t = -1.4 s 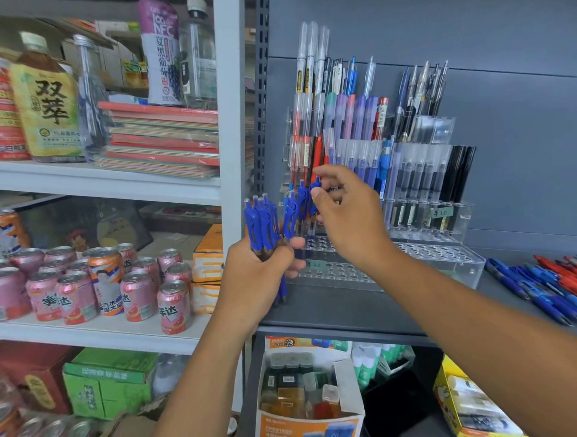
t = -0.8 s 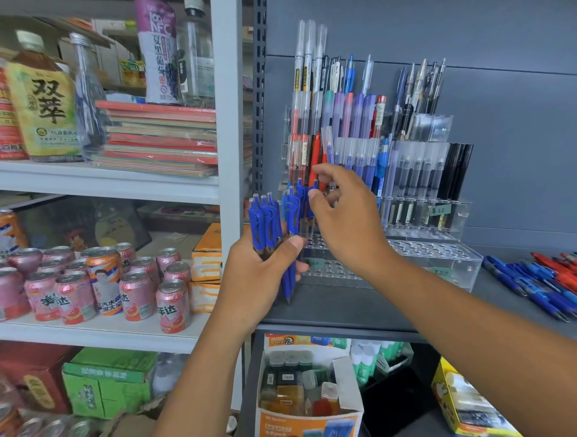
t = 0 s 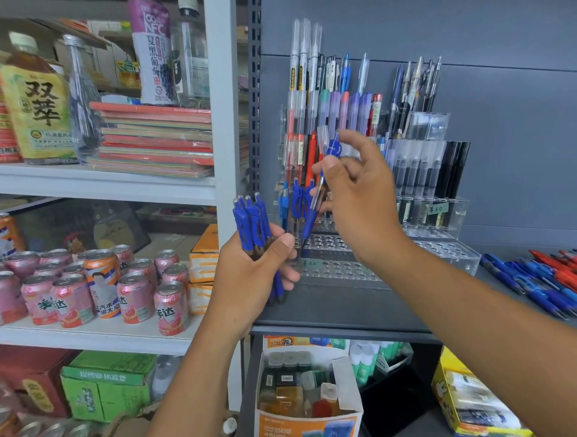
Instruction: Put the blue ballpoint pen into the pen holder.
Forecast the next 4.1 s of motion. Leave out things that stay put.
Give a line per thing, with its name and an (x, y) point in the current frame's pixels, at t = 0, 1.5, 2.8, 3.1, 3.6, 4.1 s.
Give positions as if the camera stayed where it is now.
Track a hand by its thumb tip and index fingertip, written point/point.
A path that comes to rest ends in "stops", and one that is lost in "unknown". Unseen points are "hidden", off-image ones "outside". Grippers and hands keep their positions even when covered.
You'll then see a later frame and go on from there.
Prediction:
bunch of blue ballpoint pens: (261, 243) (277, 244) stops
blue ballpoint pen: (319, 191) (322, 199) hidden (321, 215) stops
blue ballpoint pen: hidden hidden (309, 214) (331, 186) (340, 189) (332, 209)
left hand: (287, 235)/(282, 236) (292, 235)/(300, 223) (291, 233)/(300, 219) (296, 243)/(299, 221) (294, 245)/(299, 219) (296, 243)/(293, 226)
right hand: (328, 157)/(336, 132) (324, 180)/(324, 154) (316, 182)/(309, 185) (339, 152)/(347, 120) (346, 163)/(350, 134) (331, 192)/(331, 166)

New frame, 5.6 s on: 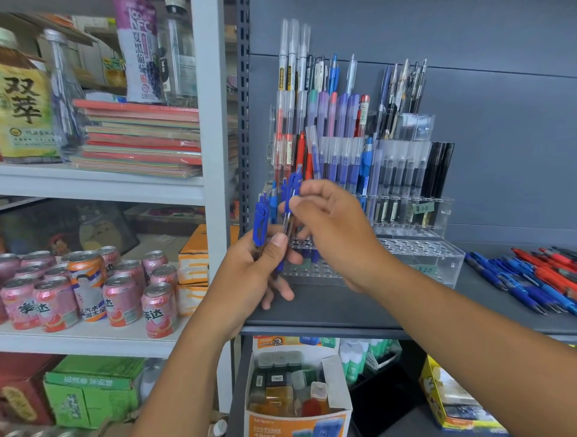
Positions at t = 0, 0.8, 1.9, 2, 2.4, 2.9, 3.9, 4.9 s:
blue ballpoint pen: (288, 216) (343, 182) (331, 213) stops
blue ballpoint pen: hidden hidden hidden hidden (296, 216) (350, 183) (342, 212) (342, 217)
blue ballpoint pen: hidden hidden hidden hidden hidden (270, 228) (278, 237) (341, 182)
left hand: (284, 234)/(292, 232) (267, 242)/(282, 236) (267, 229)/(277, 231) (269, 229)/(279, 230) (275, 224)/(290, 228) (259, 235)/(277, 244) (286, 242)/(290, 236) (293, 245)/(283, 247)
right hand: (292, 199)/(293, 193) (349, 167)/(359, 127) (325, 196)/(328, 168) (307, 196)/(309, 171) (302, 194)/(300, 176) (353, 159)/(357, 125) (342, 199)/(342, 175) (351, 155)/(344, 149)

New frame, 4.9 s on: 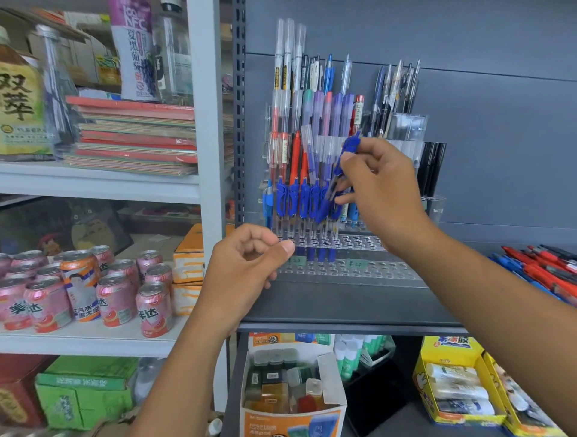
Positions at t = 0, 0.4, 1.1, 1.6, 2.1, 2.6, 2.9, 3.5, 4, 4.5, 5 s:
blue ballpoint pen: (336, 180) (366, 182) (351, 208) (346, 214) stops
bunch of mixed blue pens: (521, 271) (521, 271) (521, 271) (521, 271) (521, 271) (521, 271) (521, 271) (521, 271) (526, 279) (503, 284) (484, 276)
left hand: (289, 242)/(279, 245) (292, 244)/(277, 256) (289, 244)/(276, 255) (289, 242)/(278, 252) (300, 230)/(296, 233) (436, 262)/(420, 224) (528, 271)/(500, 239) (551, 276)/(508, 260) (563, 275)/(498, 257) (542, 279)/(482, 252) (498, 271)/(478, 238)
right hand: (345, 153)/(339, 148) (379, 159)/(389, 129) (354, 190)/(353, 167) (356, 212)/(356, 174) (383, 237)/(376, 202) (480, 263)/(470, 232) (562, 274)/(550, 255) (566, 282)/(554, 265) (564, 261)/(567, 271) (561, 243)/(555, 251) (569, 241)/(553, 241)

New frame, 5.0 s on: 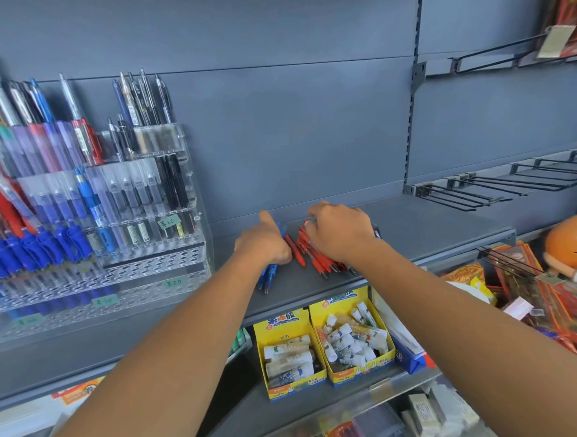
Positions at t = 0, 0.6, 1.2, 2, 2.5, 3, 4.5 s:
bunch of mixed blue pens: (272, 261) (256, 241) (248, 237) (159, 261) (37, 296) (32, 300) (21, 303)
left hand: (279, 255)/(264, 227) (270, 241)/(263, 226) (264, 250)/(256, 244) (177, 273)/(173, 268) (59, 300)/(50, 294) (50, 306)/(37, 310) (36, 300)/(29, 297)
right hand: (312, 217)/(313, 216) (306, 218)/(311, 211) (287, 208)/(288, 205) (194, 222)/(201, 215) (64, 255)/(78, 241) (6, 244)/outside (76, 192)/(63, 168)

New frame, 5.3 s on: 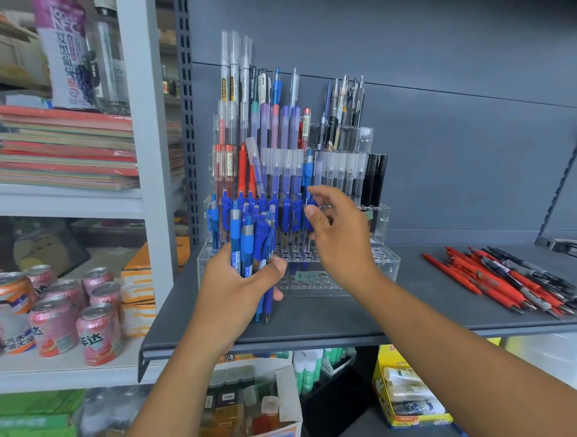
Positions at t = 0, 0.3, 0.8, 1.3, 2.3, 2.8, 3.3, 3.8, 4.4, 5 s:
blue ballpoint pen: hidden hidden (270, 259) (278, 243) (334, 201) (322, 214) (320, 224) stops
light blue ballpoint pen: hidden hidden hidden hidden hidden hidden hidden hidden (271, 258) (317, 211)
left hand: (280, 258)/(272, 253) (282, 258)/(274, 251) (279, 252)/(281, 238) (280, 252)/(283, 245) (279, 256)/(272, 249) (280, 256)/(273, 253) (279, 255)/(266, 239) (277, 249)/(264, 236) (278, 250)/(276, 236) (273, 256)/(268, 240)
right hand: (309, 206)/(308, 185) (310, 210)/(308, 184) (277, 224)/(268, 213) (283, 208)/(280, 206) (335, 179)/(344, 158) (321, 194)/(320, 170) (321, 203)/(318, 179) (315, 214)/(320, 180) (270, 236)/(267, 242) (321, 188)/(324, 157)

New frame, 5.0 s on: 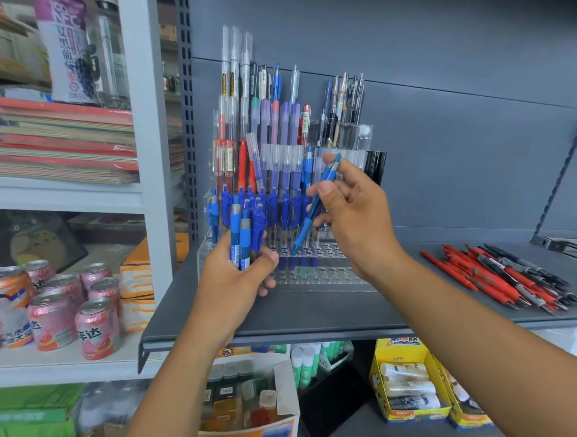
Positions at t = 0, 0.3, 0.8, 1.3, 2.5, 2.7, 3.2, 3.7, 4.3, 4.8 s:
light blue ballpoint pen: (316, 204) (330, 194) (339, 199) (329, 216) (321, 224) stops
blue ballpoint pen: hidden hidden hidden hidden (279, 253) (304, 225) (353, 198) (349, 203) (340, 223) (340, 221)
left hand: (272, 250)/(268, 235) (260, 252)/(263, 239) (269, 248)/(264, 237) (270, 248)/(267, 239) (280, 247)/(281, 243) (274, 246)/(275, 242) (275, 245)/(275, 244) (274, 245)/(276, 245) (275, 242)/(274, 245) (274, 240)/(258, 239)
right hand: (320, 183)/(323, 153) (331, 177)/(347, 139) (342, 184)/(355, 147) (331, 205)/(331, 181) (277, 222)/(274, 222) (311, 194)/(307, 187) (363, 174)/(370, 143) (355, 184)/(359, 157) (343, 211)/(341, 187) (318, 211)/(316, 187)

